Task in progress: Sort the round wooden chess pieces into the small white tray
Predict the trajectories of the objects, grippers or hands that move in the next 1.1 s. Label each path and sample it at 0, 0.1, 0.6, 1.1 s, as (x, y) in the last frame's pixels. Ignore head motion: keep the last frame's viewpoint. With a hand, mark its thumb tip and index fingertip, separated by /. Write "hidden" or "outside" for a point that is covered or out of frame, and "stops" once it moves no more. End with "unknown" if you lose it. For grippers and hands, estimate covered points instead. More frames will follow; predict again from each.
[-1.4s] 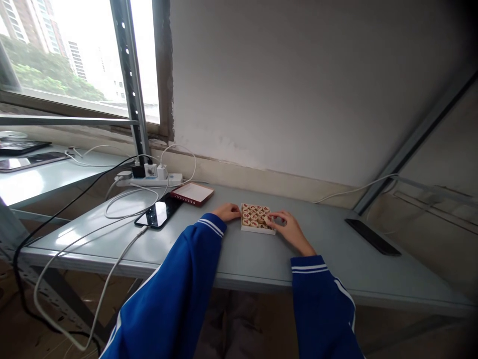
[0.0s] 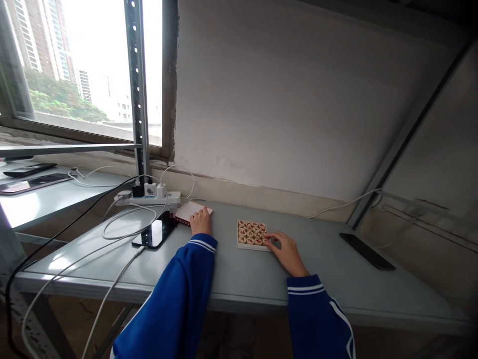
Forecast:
printed red and yellow chess box lid: (192, 212) (200, 209) (260, 220) (271, 228)
left hand: (205, 216)/(207, 213) (209, 213)/(213, 212) (246, 206)/(243, 202) unknown
right hand: (267, 241)/(265, 239) (269, 238)/(267, 235) (289, 224)/(286, 210) (284, 233)/(288, 221)

